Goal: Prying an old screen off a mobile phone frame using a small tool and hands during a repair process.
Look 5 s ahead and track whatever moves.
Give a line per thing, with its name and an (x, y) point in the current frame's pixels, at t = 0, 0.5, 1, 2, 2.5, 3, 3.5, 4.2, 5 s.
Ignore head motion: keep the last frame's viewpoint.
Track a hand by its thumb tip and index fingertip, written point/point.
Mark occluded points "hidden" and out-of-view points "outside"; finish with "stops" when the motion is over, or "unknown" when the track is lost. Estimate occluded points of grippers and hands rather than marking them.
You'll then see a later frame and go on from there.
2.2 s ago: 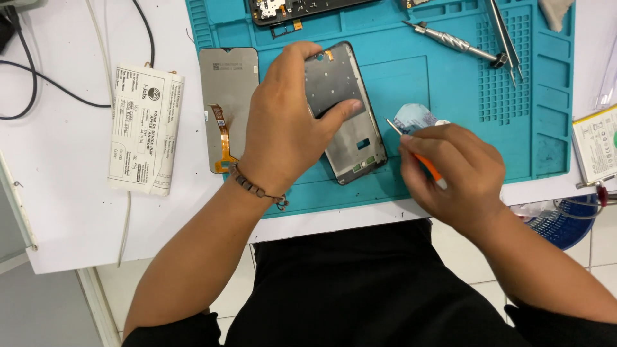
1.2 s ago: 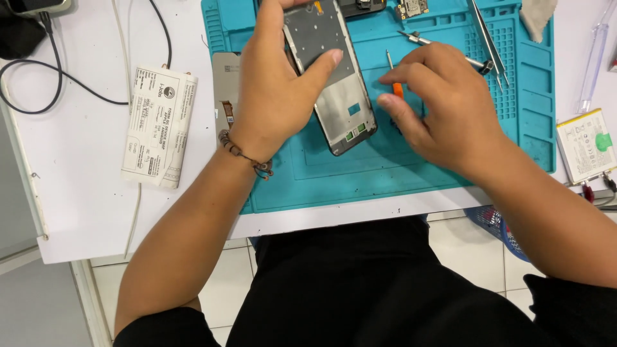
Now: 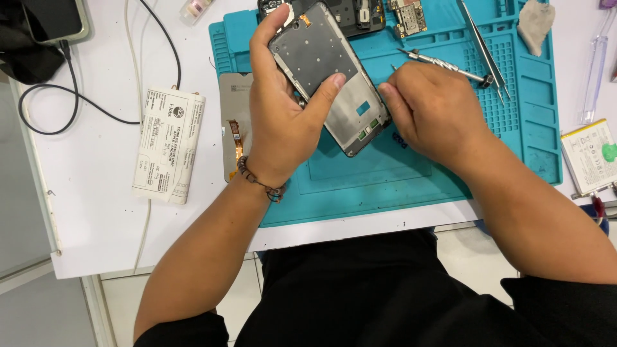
small orange-handled screwdriver: (405, 87) (405, 87) (405, 87) (405, 87) (412, 92) (403, 142) (400, 141) (392, 132) (397, 125)
left hand: (339, 77)/(287, 13) (340, 79)/(287, 13) (336, 79)/(286, 10) (339, 78)/(296, 18) (340, 88)/(291, 28) (340, 88)/(293, 34) (351, 90)/(298, 38) (347, 85)/(298, 36) (344, 83)/(294, 37)
right hand: (384, 87)/(400, 96) (434, 39)/(450, 53) (473, 82)/(484, 121) (588, 311)/outside (422, 110)/(439, 108) (416, 149)/(412, 138) (405, 145)/(406, 139) (394, 142)/(400, 138) (395, 142)/(399, 126)

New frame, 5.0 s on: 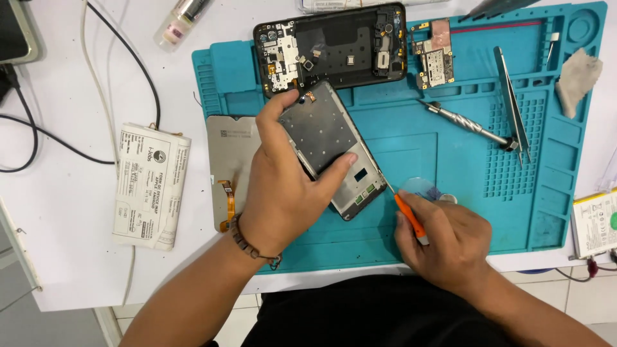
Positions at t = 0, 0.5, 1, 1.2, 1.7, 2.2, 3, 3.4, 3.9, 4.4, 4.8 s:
black and silver phone frame: (332, 150) (339, 164) (341, 167) stops
small orange-handled screwdriver: (406, 209) (402, 214) (418, 211) (417, 208) (415, 203) (414, 202) (411, 200) (413, 201) (406, 199) (414, 203) (407, 200)
left hand: (352, 160)/(296, 99) (353, 164)/(303, 103) (355, 169)/(307, 108) (356, 167)/(307, 109) (357, 167)/(307, 109) (358, 166)/(308, 109) (359, 166)/(306, 110) stops
right hand: (400, 212)/(406, 196) (404, 212)/(401, 199) (412, 207)/(411, 197) (412, 204)/(413, 194) (410, 202)/(412, 189) (410, 200)/(412, 188) stops

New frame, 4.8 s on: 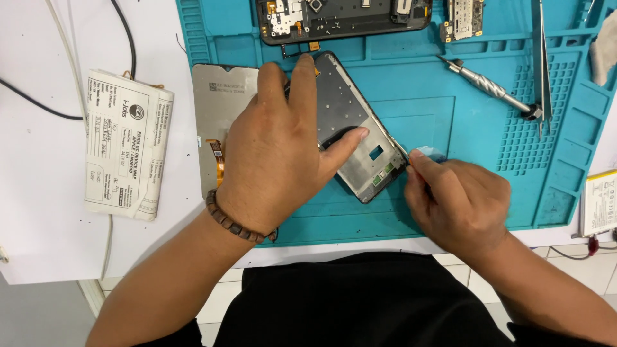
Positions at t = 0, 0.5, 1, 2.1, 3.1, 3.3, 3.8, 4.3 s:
small orange-handled screwdriver: (415, 168) (413, 167) (417, 166) (431, 168) (418, 156) (422, 161) (421, 160) (412, 158)
left hand: (366, 130)/(305, 61) (365, 131)/(305, 64) (381, 162)/(312, 66) (387, 162)/(394, 146) (384, 164)/(392, 147) stops

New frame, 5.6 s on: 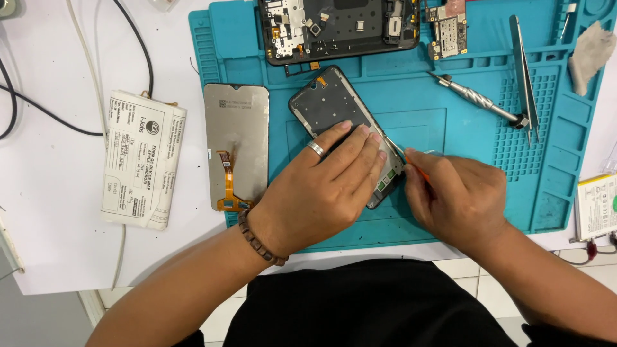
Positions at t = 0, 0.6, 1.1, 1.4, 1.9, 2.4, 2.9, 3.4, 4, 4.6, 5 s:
small orange-handled screwdriver: (412, 163) (415, 163) (422, 166) (413, 163) (407, 156) (402, 155) (402, 152) (415, 154) (408, 154) (402, 147) (401, 149)
right hand: (411, 163)/(414, 156) (411, 164)/(414, 155) (415, 162)/(417, 155) (412, 162)/(414, 156) (408, 157)/(410, 155) (404, 154)/(408, 155) (402, 151)/(406, 152) (408, 149)/(410, 142) (404, 151)/(406, 143) stops

